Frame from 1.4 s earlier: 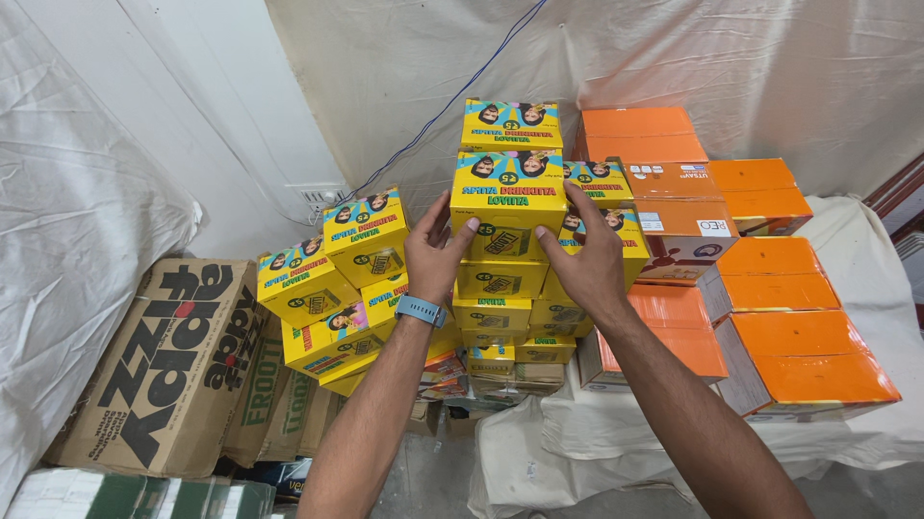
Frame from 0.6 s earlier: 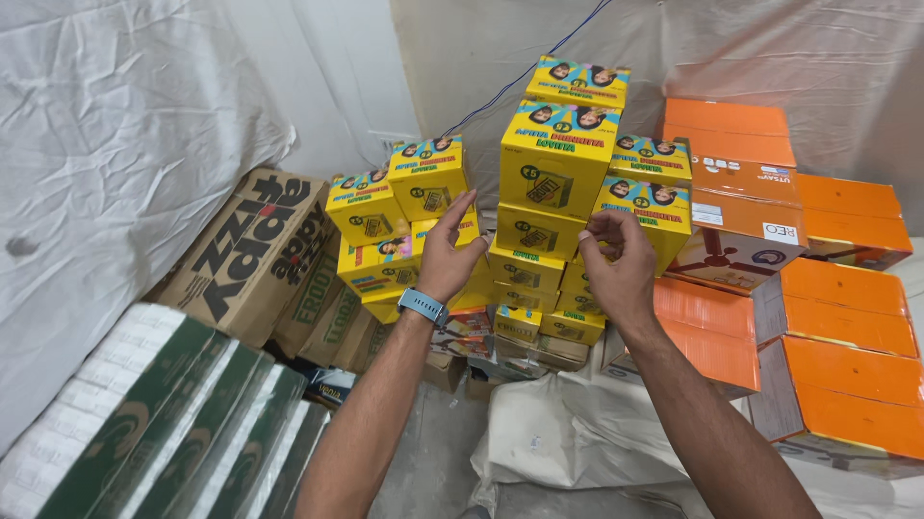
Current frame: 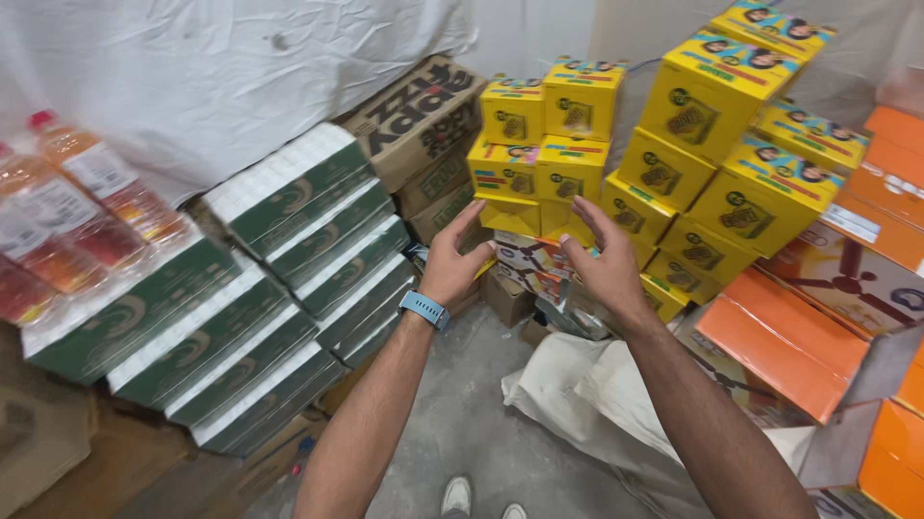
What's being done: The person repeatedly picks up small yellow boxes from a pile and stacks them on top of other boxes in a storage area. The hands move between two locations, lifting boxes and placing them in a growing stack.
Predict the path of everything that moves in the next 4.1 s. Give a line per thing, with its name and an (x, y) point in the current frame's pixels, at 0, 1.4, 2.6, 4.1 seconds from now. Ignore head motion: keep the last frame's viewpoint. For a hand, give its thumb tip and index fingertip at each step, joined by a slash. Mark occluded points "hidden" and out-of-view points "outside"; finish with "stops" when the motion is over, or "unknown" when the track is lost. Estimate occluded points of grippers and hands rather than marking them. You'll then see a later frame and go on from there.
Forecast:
left hand: (491, 247)/(484, 202) outside outside outside
right hand: (565, 240)/(575, 195) outside outside outside

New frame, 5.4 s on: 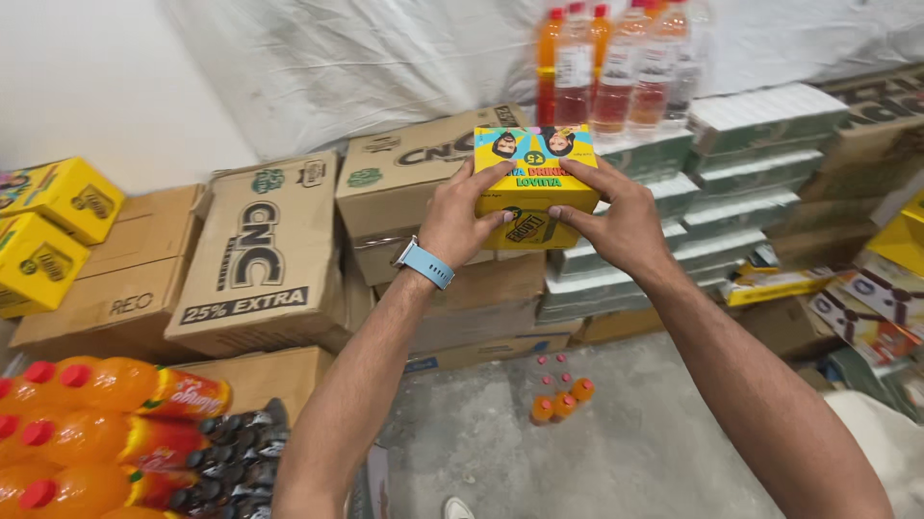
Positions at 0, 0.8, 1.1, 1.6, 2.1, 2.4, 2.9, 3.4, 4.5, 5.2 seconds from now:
small yellow Frooti box: (536, 185) outside outside outside outside outside outside outside outside hidden
left hand: (505, 213)/(515, 161) outside outside outside outside outside outside outside outside outside
right hand: (556, 212)/(560, 157) outside outside outside outside outside outside outside outside outside

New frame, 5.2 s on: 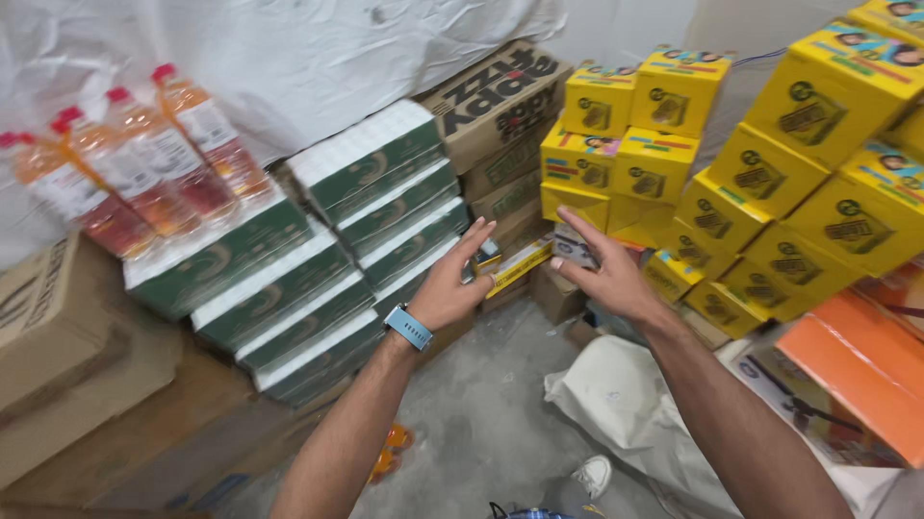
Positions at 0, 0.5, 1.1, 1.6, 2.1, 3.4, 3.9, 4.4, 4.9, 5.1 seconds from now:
left hand: (490, 280)/(497, 222) (184, 422)/(157, 372) outside outside outside outside outside outside outside outside
right hand: (553, 267)/(557, 210) (257, 351)/(240, 298) (9, 464)/outside outside outside outside outside outside outside outside

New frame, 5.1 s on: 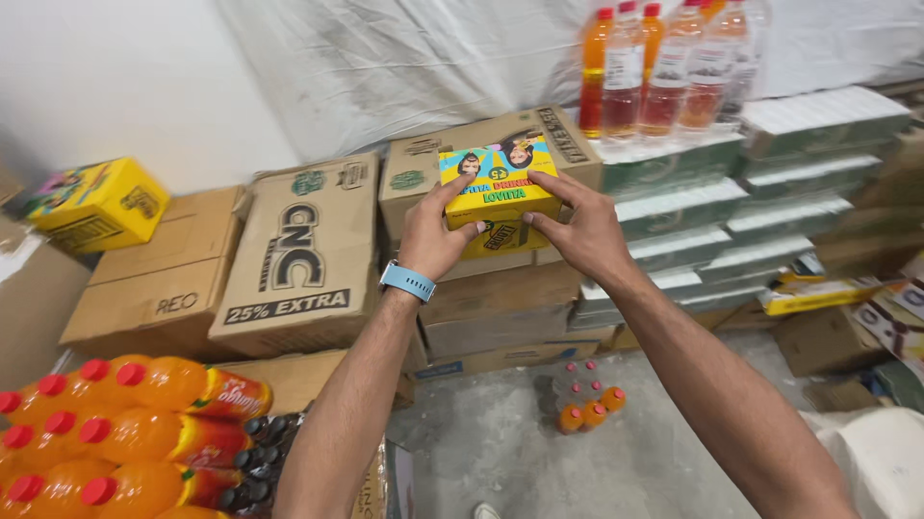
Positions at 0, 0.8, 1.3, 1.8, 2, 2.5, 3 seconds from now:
small yellow Frooti box: (500, 195) outside outside outside outside outside outside
left hand: (480, 225)/(474, 171) outside outside outside outside outside outside
right hand: (531, 216)/(531, 169) outside outside outside outside outside outside

